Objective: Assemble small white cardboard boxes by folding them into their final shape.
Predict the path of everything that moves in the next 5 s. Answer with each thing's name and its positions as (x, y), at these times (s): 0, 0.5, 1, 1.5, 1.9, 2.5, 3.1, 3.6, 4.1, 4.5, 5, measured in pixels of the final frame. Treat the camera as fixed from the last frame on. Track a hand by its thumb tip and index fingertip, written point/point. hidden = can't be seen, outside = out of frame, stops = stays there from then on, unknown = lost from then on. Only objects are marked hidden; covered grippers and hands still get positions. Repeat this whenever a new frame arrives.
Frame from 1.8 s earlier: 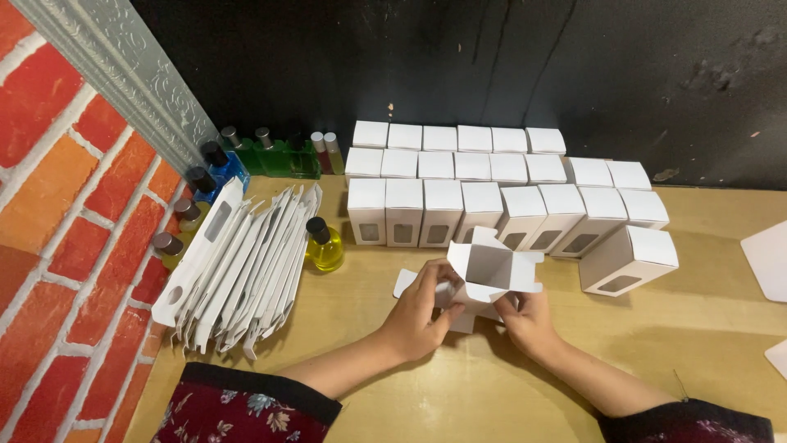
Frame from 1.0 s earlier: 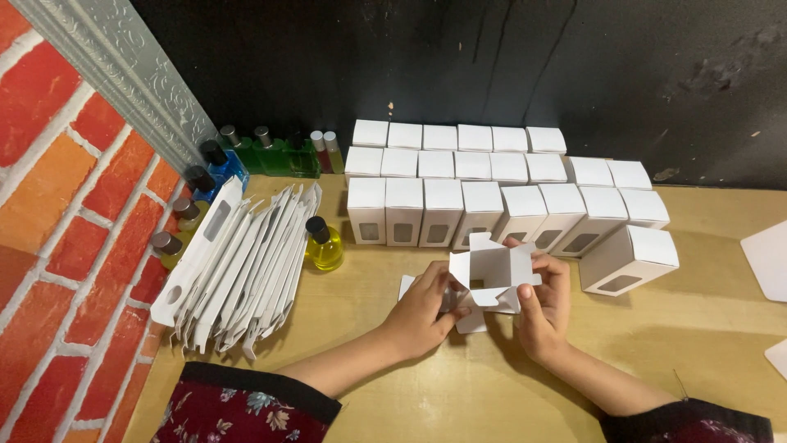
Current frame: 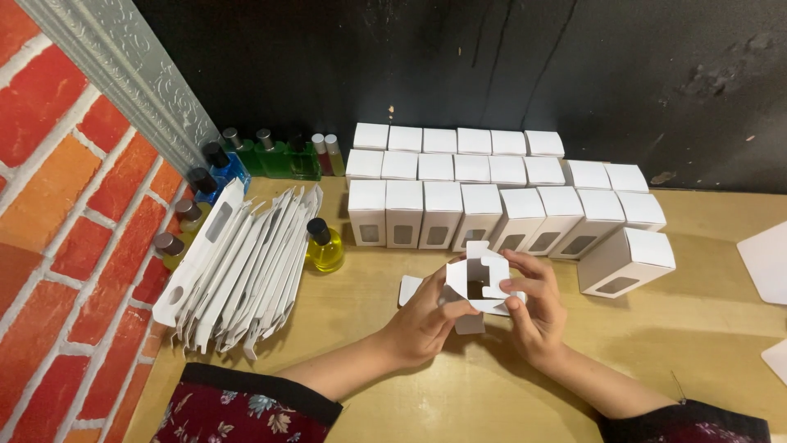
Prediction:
left hand: (461, 309)/(479, 307) (454, 308)/(481, 298) (451, 311)/(472, 301) (455, 310)/(460, 296) (462, 312)/(447, 287) (460, 311)/(462, 292) (462, 312)/(464, 295) (460, 314)/(466, 297) (458, 314)/(469, 297) (458, 315)/(470, 298) (457, 316)/(480, 297)
right hand: (516, 298)/(503, 286) (509, 308)/(502, 293) (502, 312)/(497, 296) (508, 305)/(504, 292) (513, 305)/(510, 289) (507, 302)/(488, 302) (496, 315)/(492, 297) (494, 316)/(486, 295) (492, 320)/(498, 281) (494, 318)/(492, 289) (499, 316)/(489, 290)

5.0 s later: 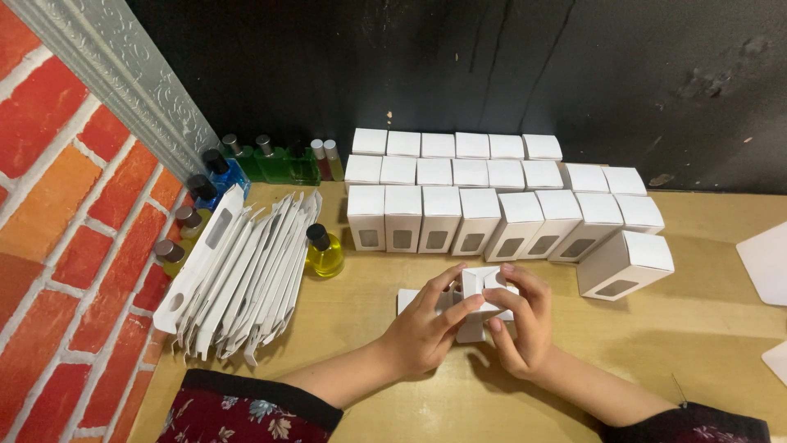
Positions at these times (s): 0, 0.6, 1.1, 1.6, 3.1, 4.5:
small white cardboard box: (480, 297) (477, 296) (477, 303) (471, 314) (475, 306) (454, 281)
left hand: (457, 319)/(480, 300) (457, 316)/(478, 300) (451, 327)/(471, 311) (458, 339)/(466, 327) (459, 323)/(470, 304) (423, 266)/(407, 238)
right hand: (499, 319)/(489, 293) (498, 324)/(500, 288) (497, 324)/(489, 287) (495, 340)/(485, 315) (488, 331)/(491, 272) (515, 299)/(489, 274)

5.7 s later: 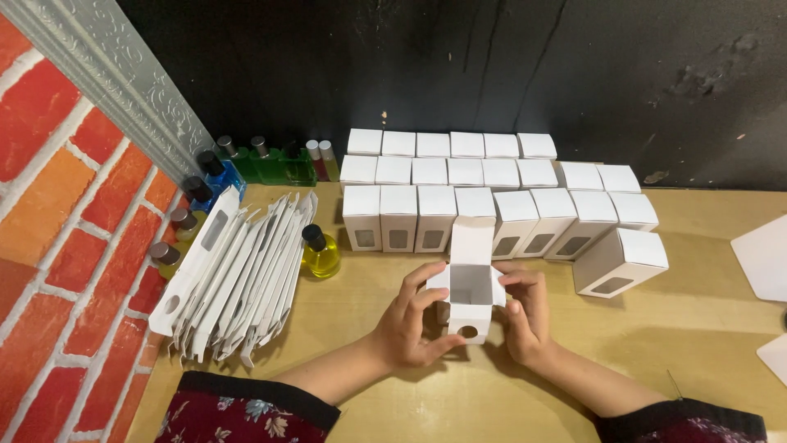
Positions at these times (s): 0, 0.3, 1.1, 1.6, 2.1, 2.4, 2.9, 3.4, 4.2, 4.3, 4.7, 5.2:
small white cardboard box: (469, 295) (471, 301) (473, 310) (465, 301) (465, 303) (464, 303) (473, 309) (469, 298) (468, 317) (468, 316) (469, 313) (463, 295)
left hand: (461, 342)/(444, 293) (453, 324)/(444, 306) (452, 325)/(444, 318) (458, 330)/(442, 319) (453, 329)/(445, 315) (454, 329)/(445, 316) (464, 339)/(448, 298) (450, 315)/(444, 287) (435, 326)/(445, 333) (435, 326)/(445, 333) (432, 325)/(445, 332) (438, 313)/(423, 276)
right hand: (517, 304)/(504, 284) (506, 305)/(496, 271) (478, 336)/(487, 277) (475, 338)/(473, 307) (475, 340)/(472, 305) (474, 340)/(471, 304) (489, 336)/(509, 293) (501, 346)/(495, 268) (484, 340)/(492, 318) (483, 337)/(493, 318) (473, 340)/(496, 312) (489, 309)/(493, 268)

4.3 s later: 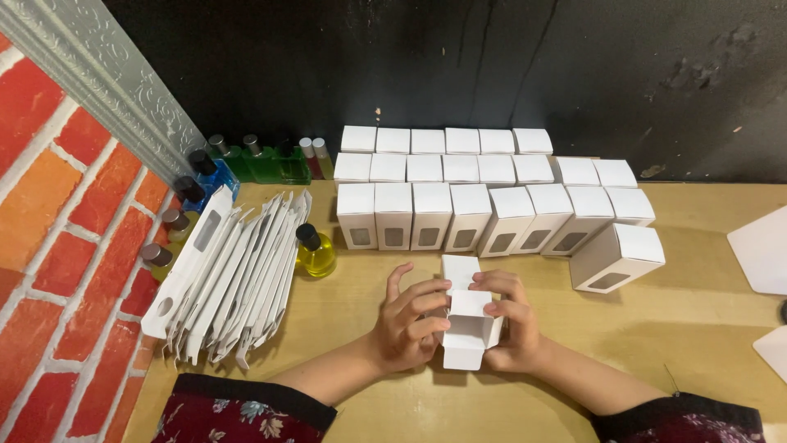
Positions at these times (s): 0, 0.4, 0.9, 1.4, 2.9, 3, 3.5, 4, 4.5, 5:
small white cardboard box: (466, 309) (467, 306) (461, 288) (458, 291) (476, 302) (479, 289) (464, 289) (467, 304) (464, 301) (453, 296)
left hand: (433, 319)/(443, 326) (430, 318)/(443, 325) (436, 306)/(421, 270) (454, 311)/(449, 276) (459, 341)/(447, 279) (449, 318)/(438, 279) (454, 300)/(410, 261) (451, 330)/(416, 293) (445, 325)/(419, 316) (441, 310)/(387, 280)
right hand: (481, 330)/(490, 310) (471, 332)/(493, 304) (487, 302)/(491, 260) (487, 304)/(480, 258) (489, 321)/(506, 258) (496, 312)/(504, 258) (497, 285)/(472, 267) (499, 291)/(475, 286) (503, 302)/(474, 295) (480, 332)/(487, 284)

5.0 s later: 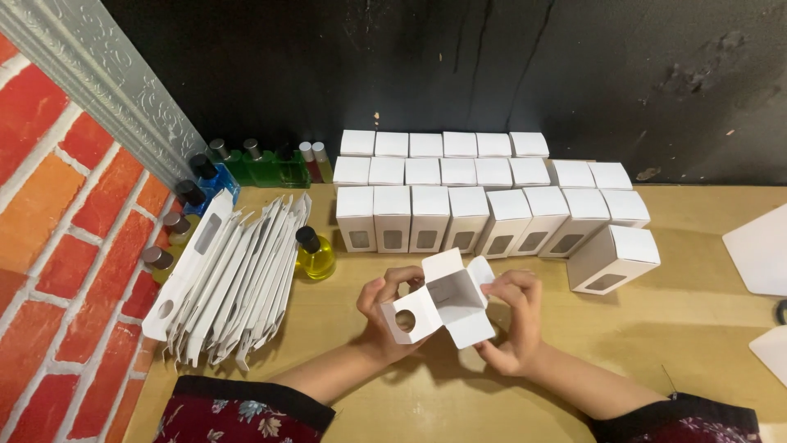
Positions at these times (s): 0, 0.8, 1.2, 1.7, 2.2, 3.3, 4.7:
small white cardboard box: (453, 302) (457, 289) (458, 292) (465, 285) (465, 288) stops
left hand: (440, 316)/(386, 286) (450, 322)/(444, 279) (452, 329)/(442, 281) (440, 299)/(437, 270) (444, 309)/(438, 302) (446, 303)/(455, 294) (453, 310)/(456, 296)
right hand: (480, 338)/(486, 290) (464, 326)/(469, 295) (470, 330)/(468, 294) (475, 300)/(502, 246) (483, 302)/(493, 279) (480, 306)/(480, 295) (481, 306)/(483, 293)

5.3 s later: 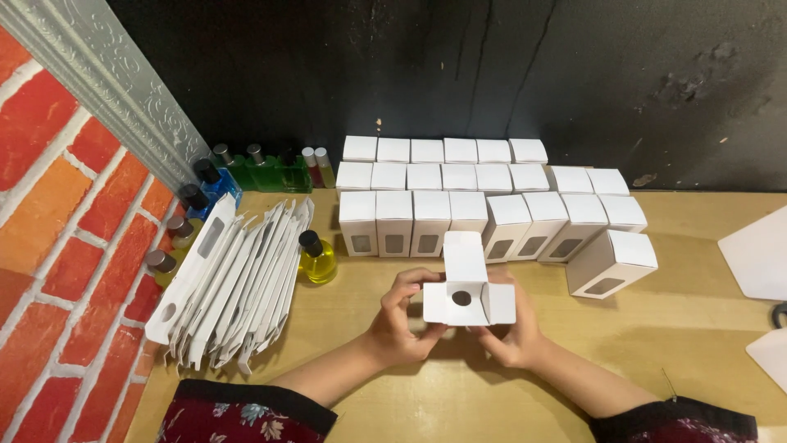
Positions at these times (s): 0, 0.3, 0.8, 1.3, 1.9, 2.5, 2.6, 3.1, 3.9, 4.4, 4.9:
left hand: (448, 322)/(417, 288) (453, 335)/(430, 310) (452, 331)/(431, 308) (449, 330)/(431, 283) (453, 318)/(442, 312) (452, 328)/(458, 292) (451, 328)/(458, 293) (445, 327)/(448, 290) (453, 322)/(444, 311) (458, 324)/(440, 277) (447, 313)/(441, 298)
right hand: (478, 325)/(483, 285) (478, 334)/(480, 291) (480, 333)/(479, 289) (497, 314)/(499, 285) (477, 323)/(480, 275) (474, 335)/(471, 298) (476, 337)/(473, 298) (503, 316)/(486, 276) (479, 328)/(471, 293) (501, 266)/(468, 266) (491, 312)/(470, 277)

